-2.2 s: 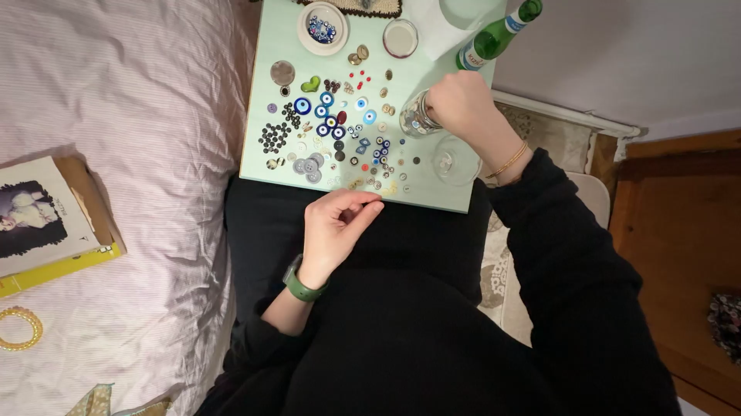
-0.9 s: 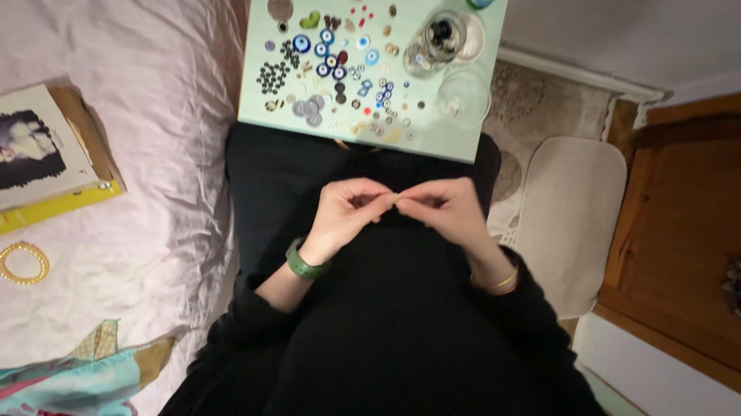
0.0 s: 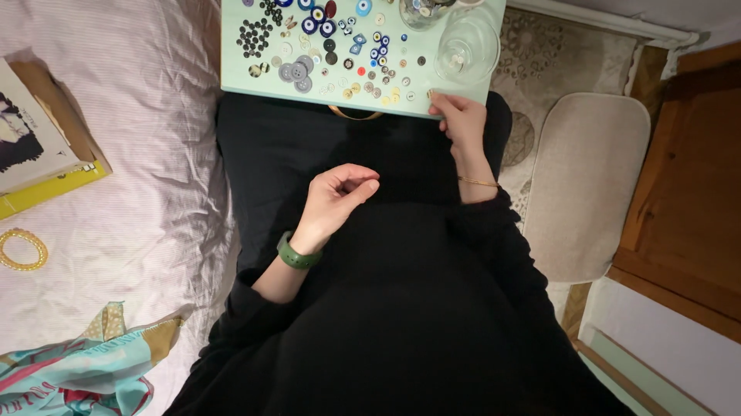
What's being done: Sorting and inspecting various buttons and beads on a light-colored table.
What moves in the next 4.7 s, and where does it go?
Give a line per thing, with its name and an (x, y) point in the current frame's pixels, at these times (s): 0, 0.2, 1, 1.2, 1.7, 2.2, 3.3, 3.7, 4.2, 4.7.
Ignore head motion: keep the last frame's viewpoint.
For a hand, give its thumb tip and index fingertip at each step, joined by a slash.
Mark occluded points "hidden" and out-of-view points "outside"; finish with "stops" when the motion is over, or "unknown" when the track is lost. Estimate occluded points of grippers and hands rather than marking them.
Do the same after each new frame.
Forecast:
clear plastic cup: (468, 44) (468, 44) (484, 37) (484, 28) (483, 42) stops
large black button: hidden hidden hidden hidden hidden hidden (417, 132) (440, 81) (449, 68) (441, 68)
left hand: (375, 186)/(377, 179) (377, 184)/(378, 177) (373, 176)/(375, 167) (374, 174)/(375, 166) (377, 156)/(378, 150) (373, 150)/(374, 143) (407, 137)/(416, 138) (441, 85)/(437, 89) (457, 72)/(441, 67) (403, 95)/(405, 103)
right hand: (434, 96)/(433, 101) (433, 92)/(432, 98) (495, 61)/(504, 43) (496, 49)/(503, 33) outside outside (428, 145)/(424, 136) (458, 148)/(465, 139) (465, 155)/(472, 148) (491, 50)/(498, 41)

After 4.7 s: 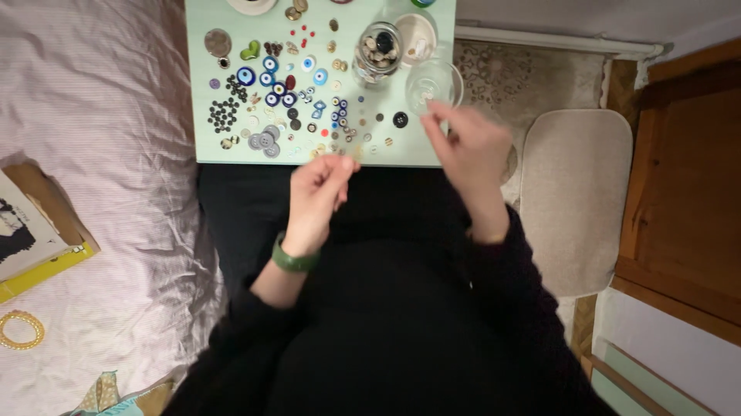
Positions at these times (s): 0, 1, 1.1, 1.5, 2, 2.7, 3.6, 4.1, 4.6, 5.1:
round brass button: hidden hidden hidden hidden hidden hidden hidden hidden (397, 100) (385, 177)
left hand: (350, 164)/(355, 170) (340, 187)/(340, 183) (341, 189)/(341, 185) (341, 192)/(342, 188) (341, 192)/(342, 187) (371, 197)/(370, 193) (380, 35)/(377, 35) (374, 28)/(368, 27) (385, 107)/(391, 99) (371, 179)/(379, 171)
right hand: (425, 118)/(430, 109) (391, 52)/(393, 54) (396, 51)/(399, 53) (398, 52)/(400, 54) (389, 67)/(405, 67) (403, 143)/(405, 142) (379, 75)/(395, 26) (374, 72)/(400, 21) (405, 110)/(414, 98) (380, 189)/(410, 170)

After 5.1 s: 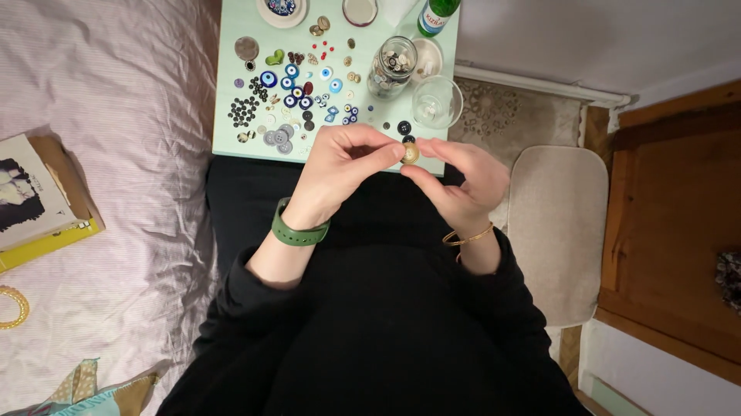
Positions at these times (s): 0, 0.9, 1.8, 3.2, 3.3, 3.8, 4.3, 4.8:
glass jar of buttons: (393, 66) (396, 43) (389, 44) stops
round brass button: (409, 153) (369, 97) (393, 97) stops
left hand: (396, 154)/(403, 149) (370, 96)/(363, 97) (380, 92)/(370, 97) (340, 173)/(348, 173) (338, 174)/(345, 175) (317, 126)/(311, 126) (311, 127)/(302, 131) (344, 159)/(346, 160)
right hand: (403, 164)/(434, 144) (386, 58)/(417, 8) (403, 22)/(407, 16) (359, 180)/(344, 169) (357, 181)/(347, 171) (362, 175)/(368, 169) (394, 142)/(400, 135) (395, 29)/(391, 22)

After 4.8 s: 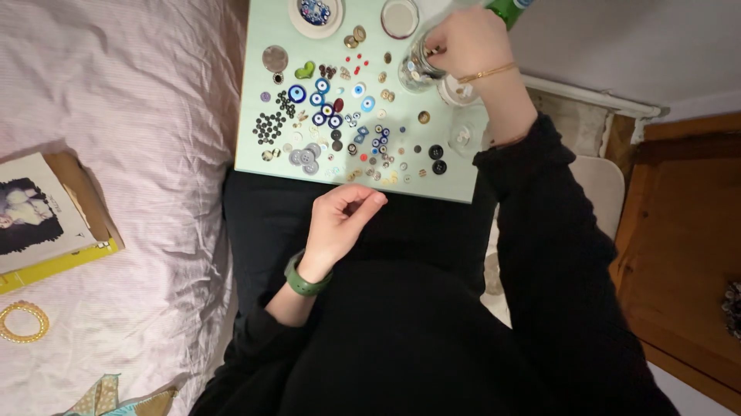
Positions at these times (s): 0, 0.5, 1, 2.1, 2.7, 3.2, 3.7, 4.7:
small whitish button: hidden hidden hidden (435, 309) (367, 256) hidden hidden hidden
left hand: (380, 200)/(380, 199) (371, 192)/(368, 193) (403, 194)/(410, 177) (427, 312)/(435, 298) (360, 260)/(363, 256) (400, 125)/(395, 124) (408, 126)/(395, 130) (361, 180)/(356, 178)
right hand: (437, 58)/(433, 50) (436, 58)/(439, 58) (471, 129)/(475, 119) (432, 314)/(442, 313) (398, 296)/(405, 289) (441, 255)/(451, 249) (456, 222)/(468, 213) (440, 65)/(437, 60)

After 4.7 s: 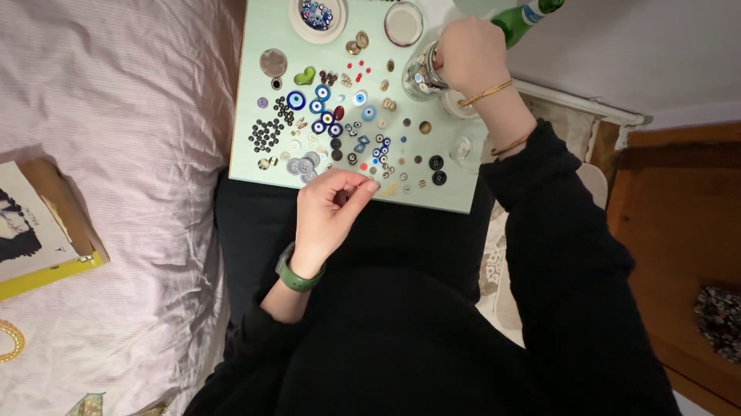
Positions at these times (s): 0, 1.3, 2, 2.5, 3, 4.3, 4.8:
small dark brown button: hidden hidden hidden hidden hidden (469, 230) (460, 294)
left hand: (372, 186)/(367, 184) (430, 247)/(425, 242) (422, 241)/(416, 235) (403, 203)/(397, 202) (390, 190)/(387, 188) (464, 241)/(470, 218) (450, 304)/(454, 288)
right hand: (447, 66)/(443, 61) (464, 189)/(467, 184) (476, 184)/(477, 180) (457, 58)/(461, 47) (448, 64)/(445, 63) (473, 229)/(473, 218) (461, 297)/(460, 286)

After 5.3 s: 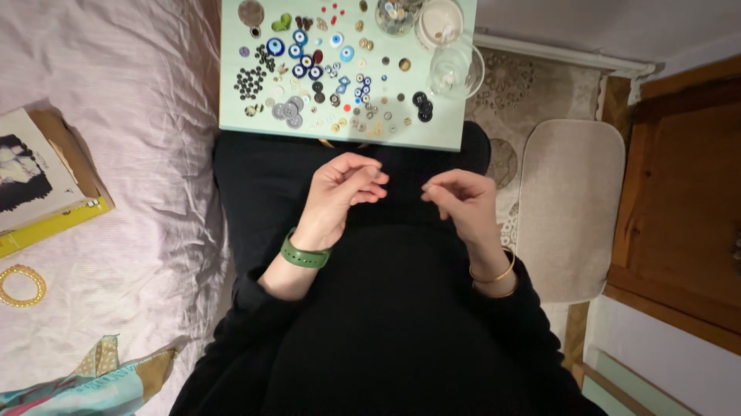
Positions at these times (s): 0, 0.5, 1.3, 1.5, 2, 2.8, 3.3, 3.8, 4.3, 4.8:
small dark brown button: (380, 173) (333, 170) (369, 123) (377, 112) (395, 87) stops
small pearly gray button: (424, 188) (433, 198) (428, 191) (445, 183) (444, 177) (313, 142) (303, 128) (306, 116) hidden hidden
left hand: (370, 168)/(378, 166) (328, 170)/(333, 165) (396, 82)/(394, 81) (391, 85)/(390, 87) (432, 142)/(433, 140) (312, 148)/(312, 146) (300, 126)/(298, 129) (297, 134)/(300, 137) (329, 143)/(331, 140) (334, 139)/(331, 132)
right hand: (430, 188)/(427, 188) (442, 193)/(438, 197) (434, 192)/(432, 190) (454, 183)/(449, 184) (454, 177)/(448, 178) (407, 188)/(405, 177) (406, 187)/(405, 176) (414, 163)/(413, 152) outside outside

